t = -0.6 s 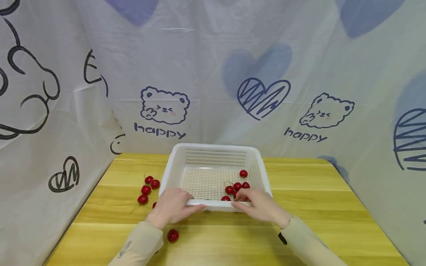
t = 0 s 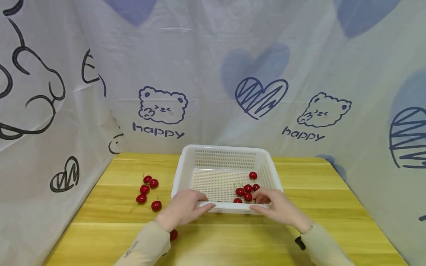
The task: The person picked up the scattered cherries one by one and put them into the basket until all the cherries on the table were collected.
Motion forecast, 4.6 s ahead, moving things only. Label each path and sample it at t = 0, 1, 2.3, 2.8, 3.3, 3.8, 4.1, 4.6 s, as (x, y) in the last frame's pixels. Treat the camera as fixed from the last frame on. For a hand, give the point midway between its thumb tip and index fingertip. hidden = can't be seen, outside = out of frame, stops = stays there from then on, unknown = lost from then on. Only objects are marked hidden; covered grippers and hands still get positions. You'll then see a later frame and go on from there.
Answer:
red cherry: (173, 235) (173, 235) (173, 235) (173, 234) (173, 233) (174, 234) (173, 231) (170, 224)
left hand: (209, 201) (184, 179) (180, 218) (179, 229) (178, 232) (177, 233) (177, 231) (174, 223)
right hand: (248, 199) (278, 186) (235, 204) stops

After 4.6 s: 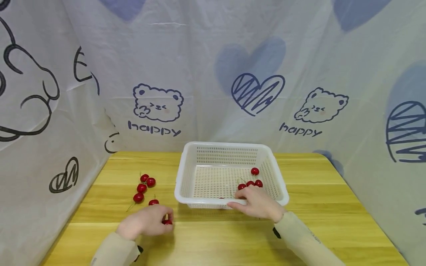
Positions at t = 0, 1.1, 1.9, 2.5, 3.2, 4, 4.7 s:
red cherry: (167, 223) (190, 162) (209, 175) (209, 183) (228, 194) stops
left hand: (172, 222) (194, 158) (211, 171) (213, 176) (212, 178) (210, 178) (178, 173)
right hand: (231, 202) (232, 202) (232, 202) (231, 202) (230, 202) (249, 201) (252, 201)

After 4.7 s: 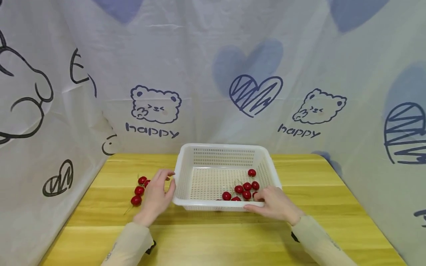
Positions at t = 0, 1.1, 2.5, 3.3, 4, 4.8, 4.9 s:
red cherry: hidden (154, 208) hidden (155, 197) (170, 177) (200, 182) (202, 182)
left hand: (176, 175) (164, 204) (159, 212) (160, 198) (177, 174) (205, 179) (207, 179)

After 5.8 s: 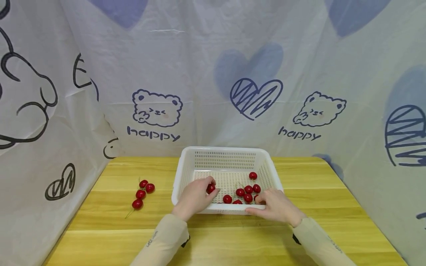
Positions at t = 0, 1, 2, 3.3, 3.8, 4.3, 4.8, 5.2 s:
red cherry: (210, 189) hidden (200, 203) stops
left hand: (216, 185) (214, 183) (188, 173) (154, 187) (156, 194) stops

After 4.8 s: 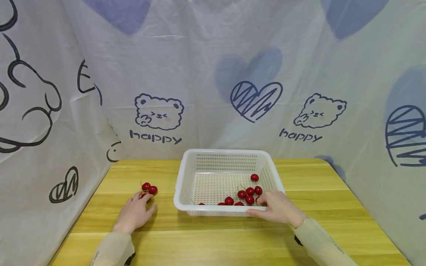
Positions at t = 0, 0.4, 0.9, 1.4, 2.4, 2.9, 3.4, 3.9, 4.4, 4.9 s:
red cherry: hidden hidden hidden hidden hidden hidden (152, 196) (163, 179) (183, 175) (195, 181)
red cherry: (143, 196) (144, 197) hidden hidden hidden (151, 204) stops
left hand: (157, 197) (158, 199) (159, 204) (159, 205) (156, 204) (156, 197) (161, 188) (172, 176) (189, 172) (201, 178)

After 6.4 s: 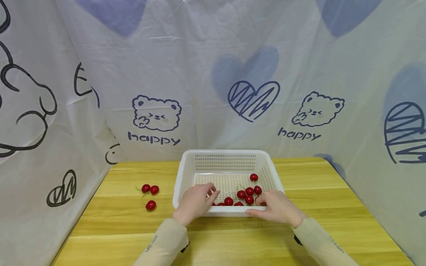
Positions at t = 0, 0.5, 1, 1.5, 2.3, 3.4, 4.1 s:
left hand: (216, 189) (215, 190) (212, 188) (202, 182) (175, 174) (164, 191) (164, 196)

